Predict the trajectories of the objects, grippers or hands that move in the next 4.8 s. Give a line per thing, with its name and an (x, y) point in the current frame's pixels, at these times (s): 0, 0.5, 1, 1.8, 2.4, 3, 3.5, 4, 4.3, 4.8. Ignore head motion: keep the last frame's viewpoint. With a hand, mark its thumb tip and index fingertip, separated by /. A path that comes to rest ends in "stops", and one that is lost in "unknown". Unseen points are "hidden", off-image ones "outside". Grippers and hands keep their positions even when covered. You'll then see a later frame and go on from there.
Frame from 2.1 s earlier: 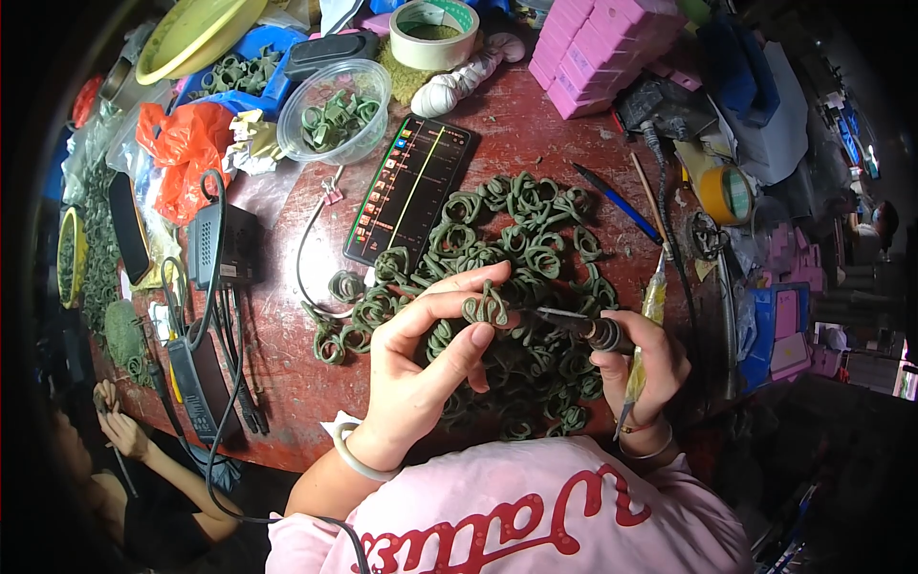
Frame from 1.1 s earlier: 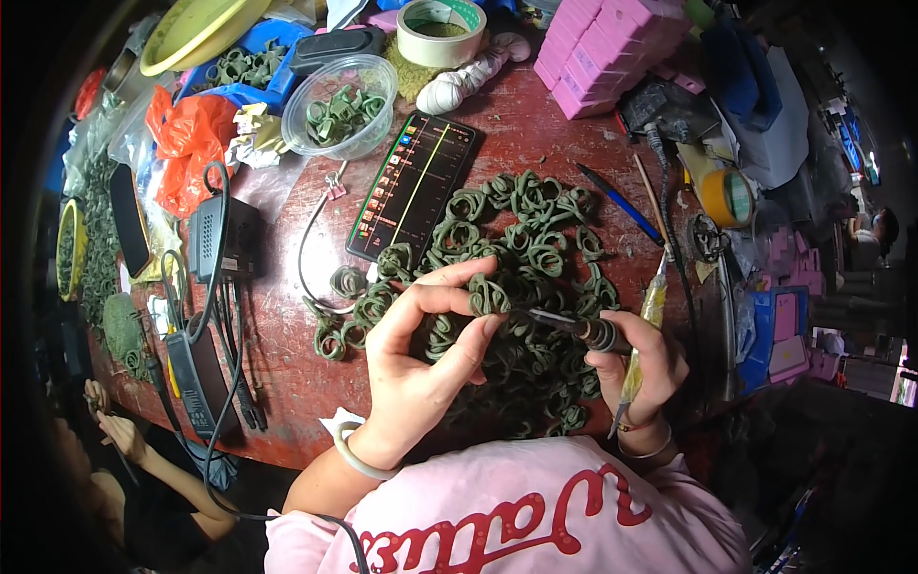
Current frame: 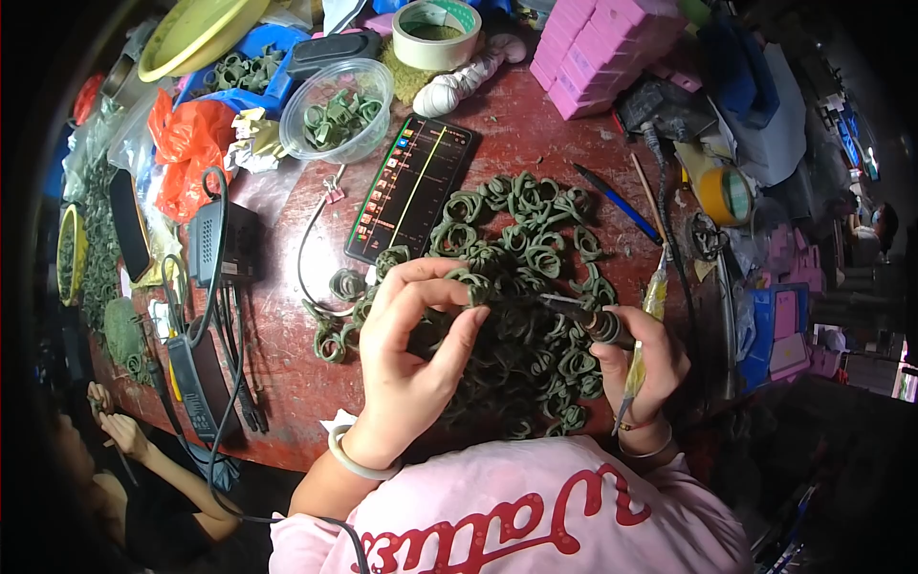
soldering iron: (598, 323) (601, 320) (603, 316) (568, 301) (603, 289) (603, 293) (599, 321) (579, 325) (575, 324) (604, 314)
yellow-handled carving tool: (645, 330) (646, 330) (643, 328) (603, 321) (620, 327) (632, 329) (645, 327) (635, 332) (632, 333) (646, 325)
green wax ring: (472, 286) (456, 317) (438, 351) (486, 390) (468, 372) (452, 354) (433, 329) (427, 323) stops
green wax ring: hidden hidden (464, 284) (516, 327) (533, 321) (514, 324) (493, 299) (483, 290) stops
left hand: (475, 315)/(464, 297) (469, 323)/(467, 283) (414, 296)/(457, 278) (468, 347)/(494, 323) (473, 342)/(477, 307) (516, 361)/(497, 340) (497, 330)/(473, 292) (484, 320)/(463, 284) unknown
right hand: (580, 341)/(617, 309) (587, 340)/(617, 306) (586, 333)/(615, 306) (528, 344)/(556, 305) (544, 340)/(575, 306) (572, 324)/(591, 296) (582, 340)/(612, 308) (560, 344)/(600, 313) (559, 343)/(596, 314) (575, 337)/(610, 309)

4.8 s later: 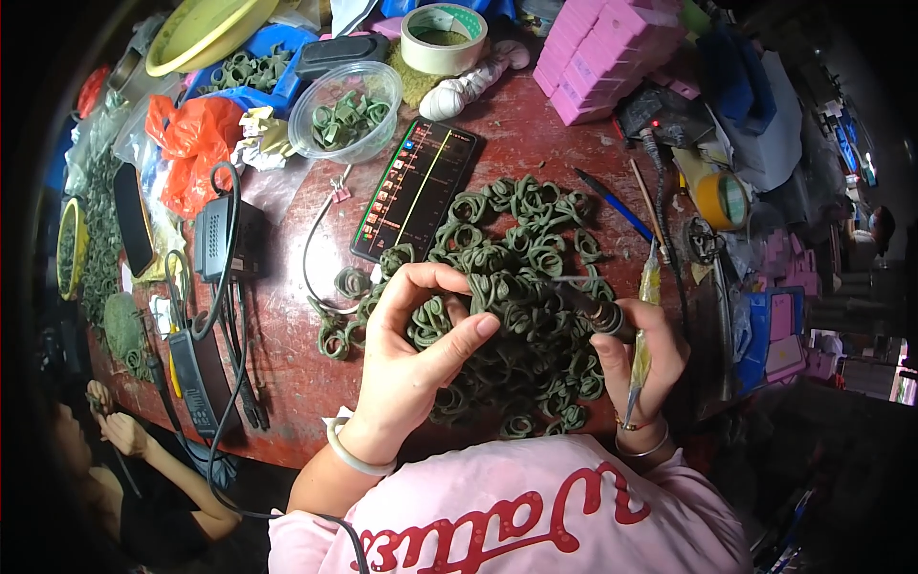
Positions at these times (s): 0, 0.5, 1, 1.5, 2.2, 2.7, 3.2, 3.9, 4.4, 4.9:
soldering iron: (604, 314) (611, 303) (591, 310) (583, 314) (578, 314) (573, 316) (598, 305) (562, 284) (567, 290) (602, 304)
yellow-handled carving tool: (644, 324) (656, 318) (650, 319) (643, 322) (637, 323) (635, 324) (652, 321) (610, 310) (611, 313) (647, 318)
green wax ring: (430, 320) (433, 326) (431, 320) (428, 319) (426, 318) (424, 317) (424, 316) (457, 355) (454, 350) (438, 334)
green wax ring: (489, 293) (493, 298) (495, 295) (487, 293) (489, 293) (487, 292) (487, 290) (508, 319) (519, 338) (489, 315)
left hand: (487, 324)/(463, 285) (493, 330)/(475, 279) (485, 322)/(476, 286) (482, 318)/(458, 301) (483, 318)/(458, 304) (482, 316)/(458, 299) (481, 314)/(458, 297) (503, 344)/(481, 304) (495, 336)/(519, 309) (453, 301)/(489, 293)
right hand: (575, 336)/(609, 309) (604, 315)/(627, 285) (584, 327)/(616, 298) (577, 333)/(611, 304) (572, 334)/(607, 306) (573, 334)/(608, 307) (589, 324)/(619, 303) (527, 336)/(560, 288) (544, 321)/(562, 287) (588, 327)/(607, 293)

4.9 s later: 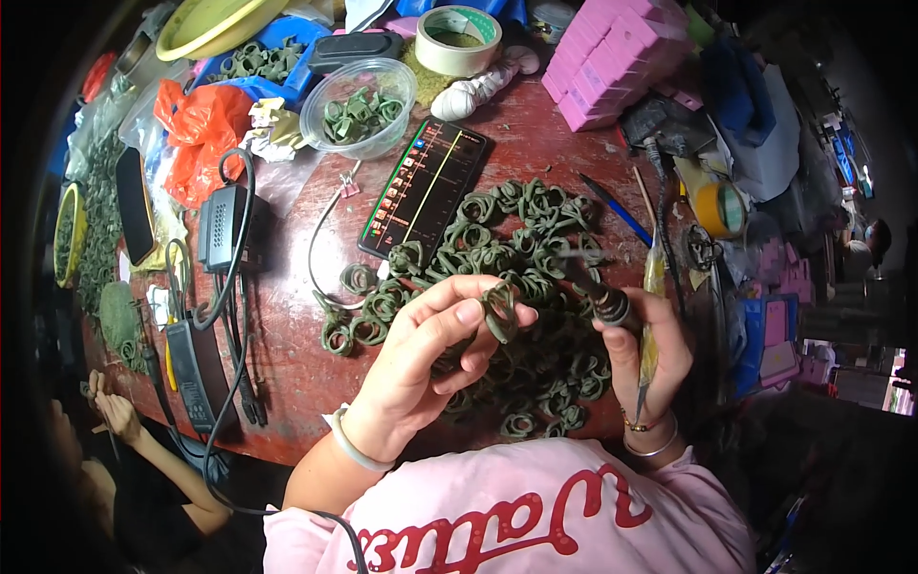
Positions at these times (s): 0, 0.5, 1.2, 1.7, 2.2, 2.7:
soldering iron: (608, 304) (590, 316) (583, 317) (583, 316) (584, 316) hidden
green wax ring: (451, 329) (436, 312) (436, 314) (437, 313) (437, 314) hidden
left hand: (467, 296)/(500, 290) (467, 298)/(479, 273) (470, 297)/(482, 279) stops
right hand: (595, 326)/(613, 293) (581, 334)/(608, 309) stops

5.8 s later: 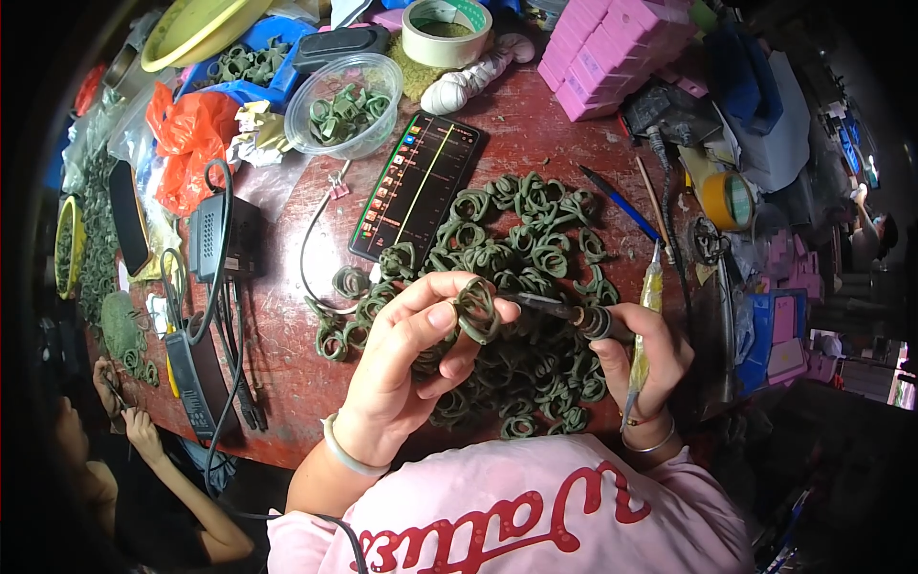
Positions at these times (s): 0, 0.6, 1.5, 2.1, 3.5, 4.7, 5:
green wax ring: (430, 359) (435, 355) (435, 355) (435, 356) (435, 309) (428, 325) (428, 325)
left hand: (442, 306)/(474, 283) (445, 298)/(478, 287) (444, 305)/(474, 285) (446, 292)/(473, 292) (459, 313)/(466, 269) (476, 328)/(473, 271) (472, 328)/(469, 271)

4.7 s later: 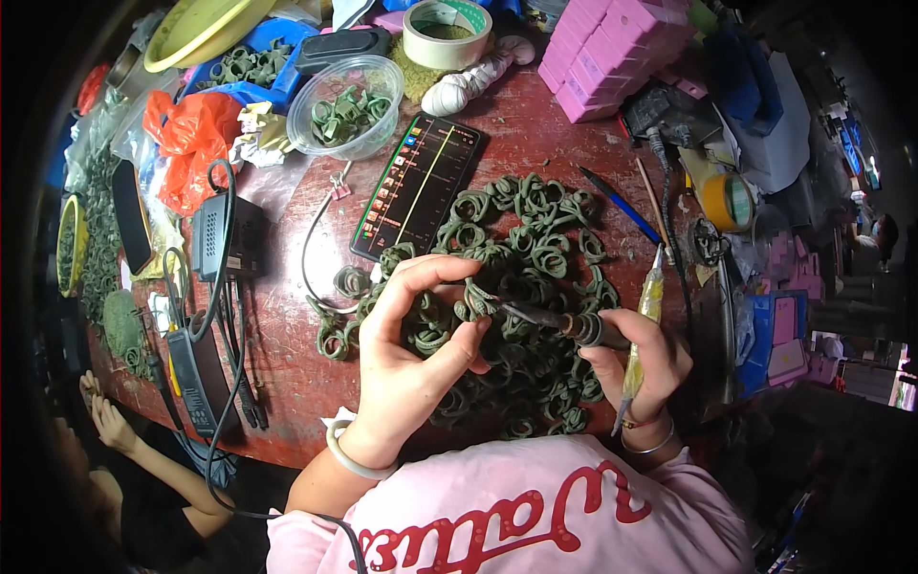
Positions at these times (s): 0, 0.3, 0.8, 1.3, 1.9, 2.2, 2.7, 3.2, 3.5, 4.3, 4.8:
green wax ring: (429, 324) (428, 324) (431, 330) (428, 324) (429, 326) (436, 321) (440, 350) (439, 355) (435, 352) (436, 358) (435, 362)
left hand: (476, 328)/(473, 271) (472, 327)/(470, 271) (473, 332)/(475, 279) (475, 329)/(470, 271) (478, 327)/(472, 267) (481, 328)/(477, 267) (429, 290)/(491, 291) (434, 288)/(484, 307) (442, 286)/(485, 279) (443, 294)/(488, 294) (447, 298)/(485, 300)

